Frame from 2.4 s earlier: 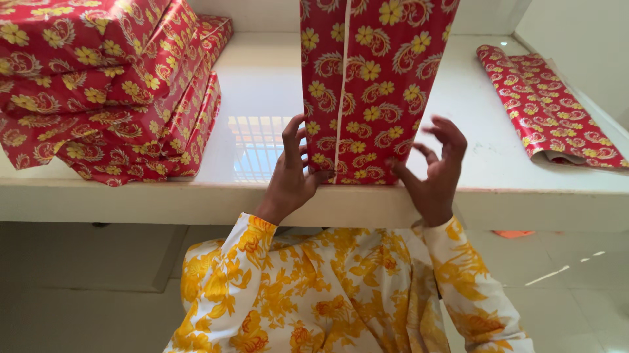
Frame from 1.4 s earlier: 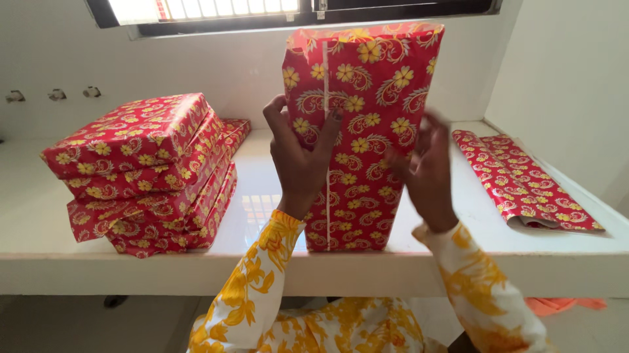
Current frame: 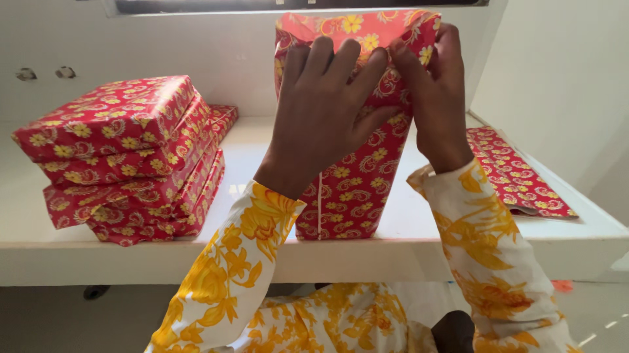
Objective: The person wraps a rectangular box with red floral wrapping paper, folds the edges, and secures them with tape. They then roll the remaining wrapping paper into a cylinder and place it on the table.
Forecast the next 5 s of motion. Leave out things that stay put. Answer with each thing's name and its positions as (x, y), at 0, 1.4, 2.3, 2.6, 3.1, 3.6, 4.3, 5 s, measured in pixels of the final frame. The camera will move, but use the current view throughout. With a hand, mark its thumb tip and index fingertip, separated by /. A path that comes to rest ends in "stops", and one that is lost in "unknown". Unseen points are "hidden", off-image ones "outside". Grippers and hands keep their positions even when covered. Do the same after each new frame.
box wrapped in red floral paper: (362, 142) (342, 151) (355, 155) (357, 158) (371, 158) (349, 162) (355, 162) (369, 172)
left hand: (395, 112)/(377, 54) (378, 106)/(384, 16) (296, 59)/(269, 17) (292, 57)/(282, 26) (349, 97)/(344, 30) (304, 74)/(267, 18) (306, 75)/(325, 51) (332, 137)/(349, 88)
right hand: (400, 48)/(412, 35) (374, 97)/(384, 58) (379, 104)/(400, 62) (375, 109)/(396, 66) (379, 106)/(398, 61) (390, 69)/(396, 39) (401, 70)/(390, 61) (389, 143)/(382, 95)

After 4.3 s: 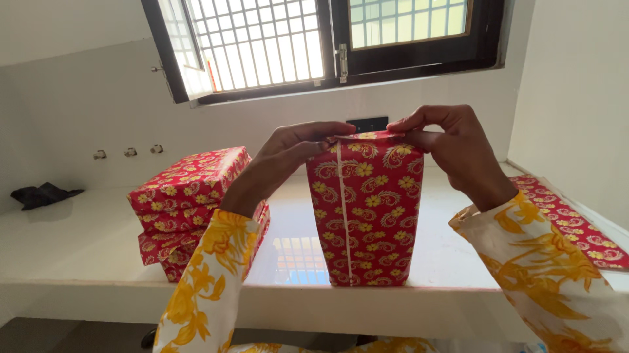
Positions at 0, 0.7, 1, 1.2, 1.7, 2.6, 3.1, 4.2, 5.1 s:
box wrapped in red floral paper: (367, 209) (371, 214) (370, 216) (365, 212) (344, 210) (312, 197) (312, 189) (307, 189) (307, 189)
red floral wrapping paper sheet: (568, 221) (568, 221) (568, 221) (568, 221) (568, 221) (568, 221) (568, 221) (568, 221) (380, 193)
left hand: (329, 146)/(343, 127) (348, 190)/(357, 155) (350, 197)/(360, 168) (349, 205)/(358, 178) (328, 211)/(338, 193) (310, 219)/(312, 214) (308, 219)/(307, 214) (366, 249)/(360, 246) (365, 250)/(371, 225)
right hand: (405, 136)/(395, 130) (395, 193)/(383, 158) (397, 199)/(388, 164) (393, 205)/(381, 177) (369, 209)/(360, 189) (324, 221)/(319, 216) (323, 219)/(314, 213) (469, 211)/(477, 198) (414, 230)/(407, 223)

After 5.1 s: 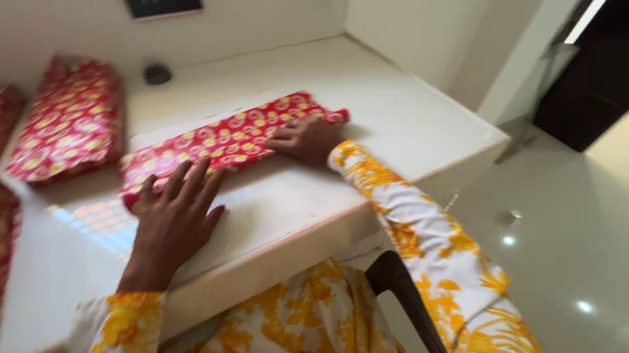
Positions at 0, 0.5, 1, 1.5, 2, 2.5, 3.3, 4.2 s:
red floral wrapping paper sheet: (234, 140) (231, 151) (237, 163) (250, 176) (244, 149) (259, 151) (261, 180) (242, 86)
left hand: (222, 208)/(220, 170) (222, 206)/(212, 183) (236, 199)/(203, 198) (252, 225)/(235, 213) (248, 219)/(243, 192) (237, 206)/(222, 186) (113, 199)/(100, 191) (166, 214)/(126, 170)
right hand: (281, 153)/(270, 144) (283, 153)/(283, 122) (291, 180)/(304, 158) (287, 128)/(289, 114) (309, 93)/(302, 87) (318, 127)/(306, 114) (348, 219)/(327, 211) (285, 112)/(265, 106)

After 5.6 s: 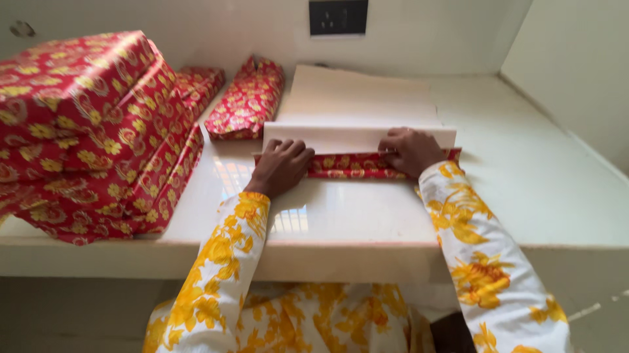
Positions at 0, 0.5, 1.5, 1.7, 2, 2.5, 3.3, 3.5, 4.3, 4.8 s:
red floral wrapping paper sheet: (360, 127) (359, 125) (361, 124) (361, 126) (359, 121) (357, 150) (351, 149) (349, 149) (350, 147) (354, 144)
left hand: (308, 166)/(308, 158) (313, 163)/(321, 157) (321, 167)/(319, 162) (315, 161)/(320, 151) (313, 152)/(317, 144) (316, 212)/(312, 212) (312, 206)/(309, 198) (310, 208)/(312, 206) (306, 209)/(311, 206) (305, 209)/(312, 207)
right hand: (385, 157)/(383, 152) (384, 162)/(384, 160) (375, 174)/(386, 162) (381, 166)/(384, 154) (395, 145)/(396, 138) (397, 218)/(397, 215) (393, 207)/(394, 201) (391, 208)/(393, 204) (392, 215)/(394, 201) (390, 204)/(397, 205)

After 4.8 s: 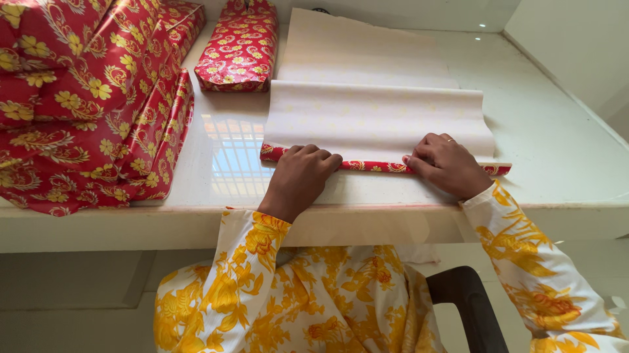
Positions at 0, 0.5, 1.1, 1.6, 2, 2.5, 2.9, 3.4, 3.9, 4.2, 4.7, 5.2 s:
left hand: (323, 168)/(330, 166) (321, 168)/(328, 167) (324, 168)/(335, 160) (327, 167)/(336, 161) (341, 171)/(333, 165) (330, 163)/(335, 152) (321, 162)/(328, 154) (318, 165)/(328, 156) (328, 160)/(332, 154) (272, 124)/(284, 108) (258, 142)/(261, 133) (284, 153)/(277, 140)
right hand: (410, 162)/(415, 163) (405, 167)/(411, 152) (408, 173)/(407, 161) (411, 170)/(405, 160) (411, 165)/(402, 156) (403, 163)/(411, 155) (403, 167)/(409, 148) (412, 163)/(413, 154) (410, 164)/(415, 157) (410, 167)/(416, 156) (405, 168)/(410, 157) (398, 165)/(403, 154)

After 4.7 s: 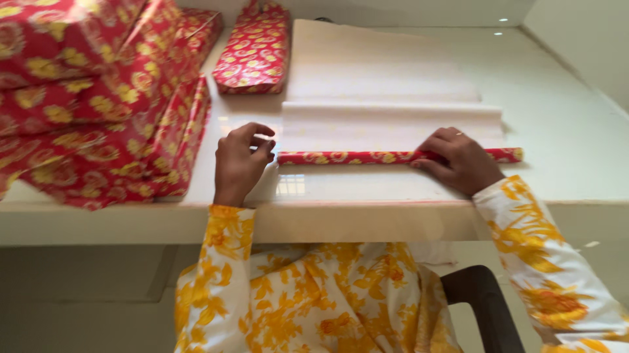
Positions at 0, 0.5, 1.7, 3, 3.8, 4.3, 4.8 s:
left hand: (270, 146)/(273, 137) (295, 155)/(289, 143) (293, 156)/(291, 148) (294, 159)/(291, 152) (291, 157)/(294, 146) (293, 160)/(294, 148) (289, 156)/(297, 146)
right hand: (415, 167)/(420, 156) (407, 164)/(413, 153) (410, 164)/(416, 143) (412, 160)/(418, 146) stops

